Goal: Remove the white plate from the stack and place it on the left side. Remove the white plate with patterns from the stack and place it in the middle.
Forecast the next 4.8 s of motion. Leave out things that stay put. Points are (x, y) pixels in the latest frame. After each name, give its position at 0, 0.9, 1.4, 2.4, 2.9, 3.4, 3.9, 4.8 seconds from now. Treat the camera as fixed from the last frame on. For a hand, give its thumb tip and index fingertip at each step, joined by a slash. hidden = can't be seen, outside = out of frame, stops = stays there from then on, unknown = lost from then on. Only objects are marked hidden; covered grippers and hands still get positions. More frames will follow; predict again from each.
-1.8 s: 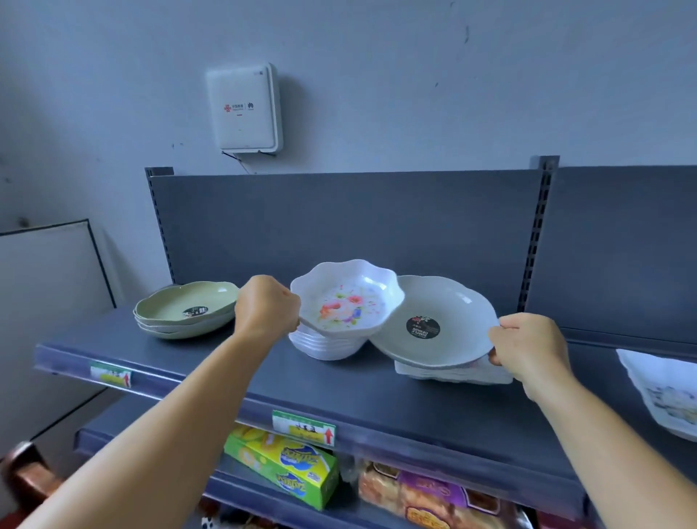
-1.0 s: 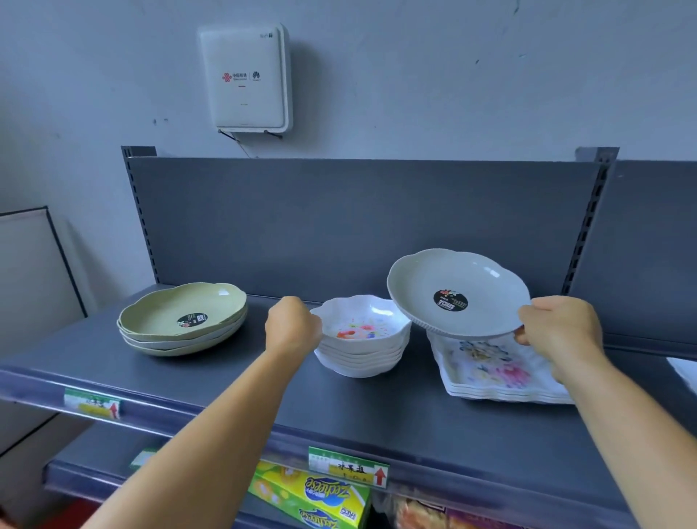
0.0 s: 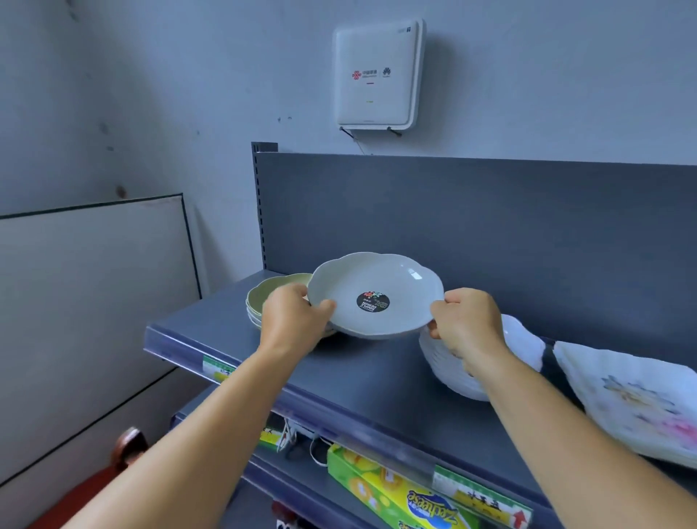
white round plate with black sticker: (375, 293) (304, 296) (296, 294) stops
left hand: (322, 304)/(320, 315) (272, 294)/(261, 308) (416, 347)/(410, 318) outside outside outside outside outside
right hand: (443, 315)/(440, 317) (332, 322)/(346, 296) (444, 365)/(451, 329) outside outside unknown

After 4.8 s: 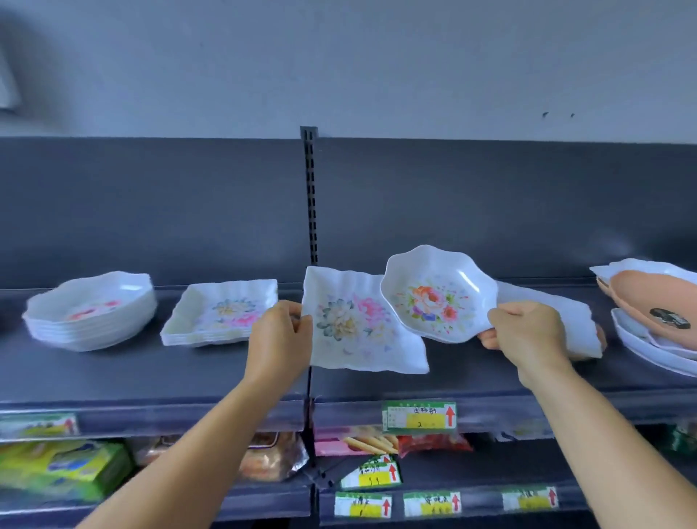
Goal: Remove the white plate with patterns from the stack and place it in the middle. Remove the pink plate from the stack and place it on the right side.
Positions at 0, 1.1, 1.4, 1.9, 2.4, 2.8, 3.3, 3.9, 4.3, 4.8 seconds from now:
white square floral plate: (357, 321) (214, 307) (232, 308) stops
white scalloped floral bowl: (439, 294) (288, 288) (227, 282) (111, 291) stops
left hand: (303, 311)/(306, 317) (164, 300)/(149, 309) (141, 280)/(111, 302) (7, 297)/outside (18, 296)/(5, 314) (31, 299)/(11, 314) (76, 312)/(81, 305) (300, 352)/(302, 320) (439, 363)/(428, 329) (490, 324)/(483, 303)
right hand: (499, 321)/(486, 326) (318, 298)/(306, 301) (260, 289)/(248, 291) (134, 289)/(131, 282) (129, 300)/(123, 302) (115, 315)/(109, 313) (121, 324)/(140, 306) (326, 365)/(342, 313) (478, 387)/(489, 341) (567, 357)/(586, 325)

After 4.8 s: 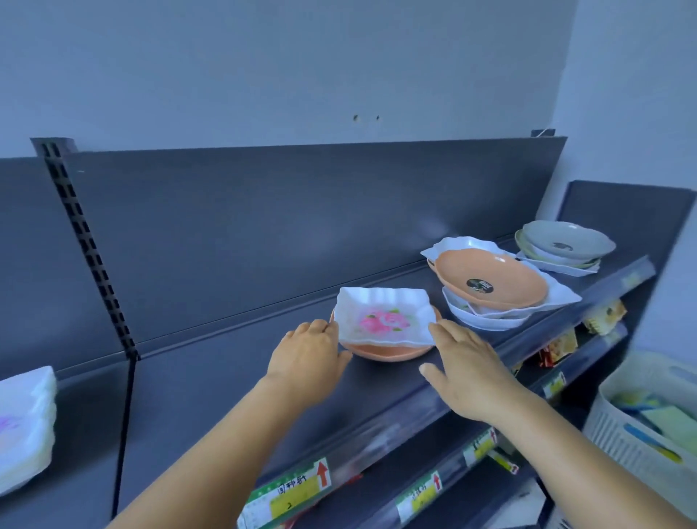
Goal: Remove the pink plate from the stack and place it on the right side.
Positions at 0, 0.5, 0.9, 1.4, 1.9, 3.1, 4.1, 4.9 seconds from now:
white square plate with pink roses: (384, 317) (386, 318) (365, 323) (301, 336) (131, 380) outside outside outside
pink round plate with black sticker: (386, 351) (386, 351) (378, 360) (363, 335) (226, 356) (49, 363) hidden hidden
left hand: (347, 344)/(337, 321) (327, 325)/(322, 328) (296, 325)/(300, 327) (214, 362)/(225, 365) outside outside unknown
right hand: (419, 357)/(428, 317) (437, 327)/(442, 339) (426, 326)/(434, 342) (394, 333)/(385, 346) (261, 362)/(247, 378) (145, 368)/(118, 380) outside unknown

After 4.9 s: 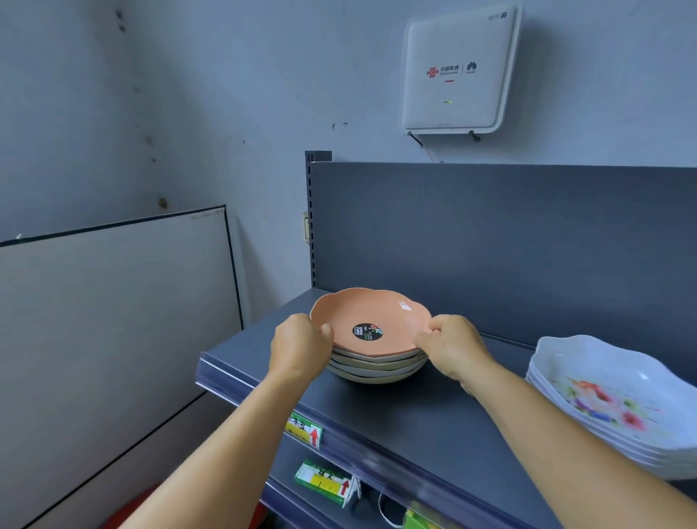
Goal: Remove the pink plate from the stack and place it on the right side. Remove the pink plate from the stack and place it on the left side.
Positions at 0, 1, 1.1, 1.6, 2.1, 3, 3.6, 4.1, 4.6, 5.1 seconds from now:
pink round plate with black sticker: (370, 322) (353, 313) stops
left hand: (315, 324)/(311, 344) outside outside unknown
right hand: (420, 334)/(423, 339) outside outside unknown

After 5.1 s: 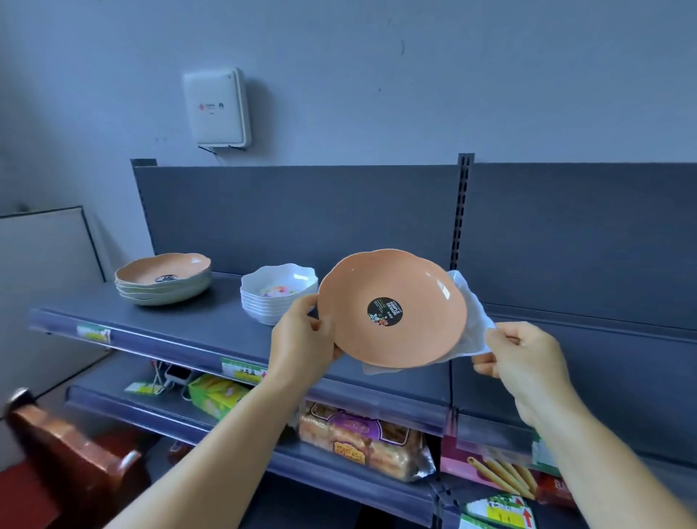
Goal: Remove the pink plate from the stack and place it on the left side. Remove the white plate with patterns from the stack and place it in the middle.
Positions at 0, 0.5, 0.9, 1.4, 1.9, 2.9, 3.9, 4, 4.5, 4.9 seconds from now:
pink round plate with black sticker: (391, 308) (336, 274) (351, 272) (336, 266) (222, 246) (154, 263) (193, 262) stops
white square floral plate: (470, 324) (408, 296) (402, 309) (378, 309) stops
left hand: (324, 315)/(333, 296) (282, 286)/(290, 273) (301, 283)/(308, 270) (285, 280)/(298, 268) (176, 261)/(185, 247) (133, 260)/(127, 265) (362, 310)/(367, 280) (400, 324)/(404, 290) (656, 426)/(644, 381) outside
right hand: (493, 335)/(485, 330) (440, 307)/(429, 307) (425, 305)/(421, 314) (377, 276)/(374, 280) (262, 258)/(266, 251) (184, 267)/(189, 274) (383, 319)/(406, 294) (423, 333)/(452, 300) outside outside

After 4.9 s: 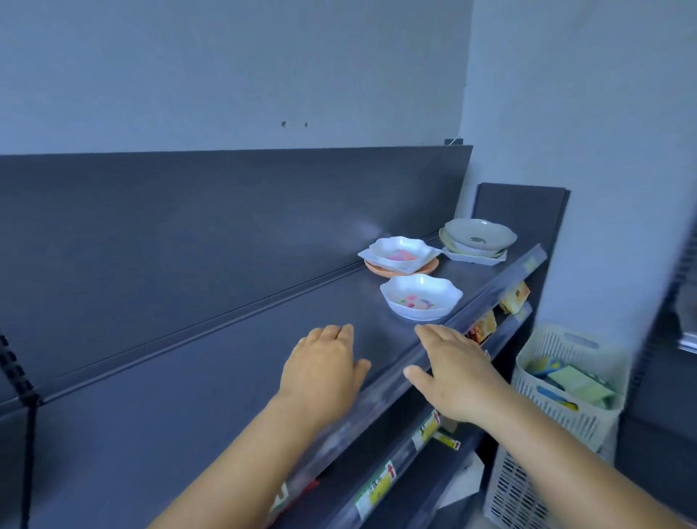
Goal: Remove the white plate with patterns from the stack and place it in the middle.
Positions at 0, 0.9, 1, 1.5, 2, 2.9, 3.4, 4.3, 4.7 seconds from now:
white scalloped floral bowl: (420, 297) (420, 304) (414, 306) (378, 307) (360, 298) (297, 309) (169, 451) outside hidden
white scalloped bowl with pink and orange flowers: (400, 252) (400, 252) (400, 252) (400, 252) (397, 255) (330, 265) (193, 360) outside outside
left hand: (366, 352)/(349, 320) (395, 290)/(381, 296) (386, 292)/(378, 294) (345, 285)/(351, 290) (335, 272)/(339, 278) (271, 299)/(273, 305) (80, 438)/(91, 460) unknown
right hand: (404, 357)/(414, 315) (449, 289)/(458, 281) (448, 288)/(452, 293) (434, 250)/(435, 249) (423, 247)/(437, 250) (379, 254)/(374, 257) (277, 326)/(264, 333) outside outside

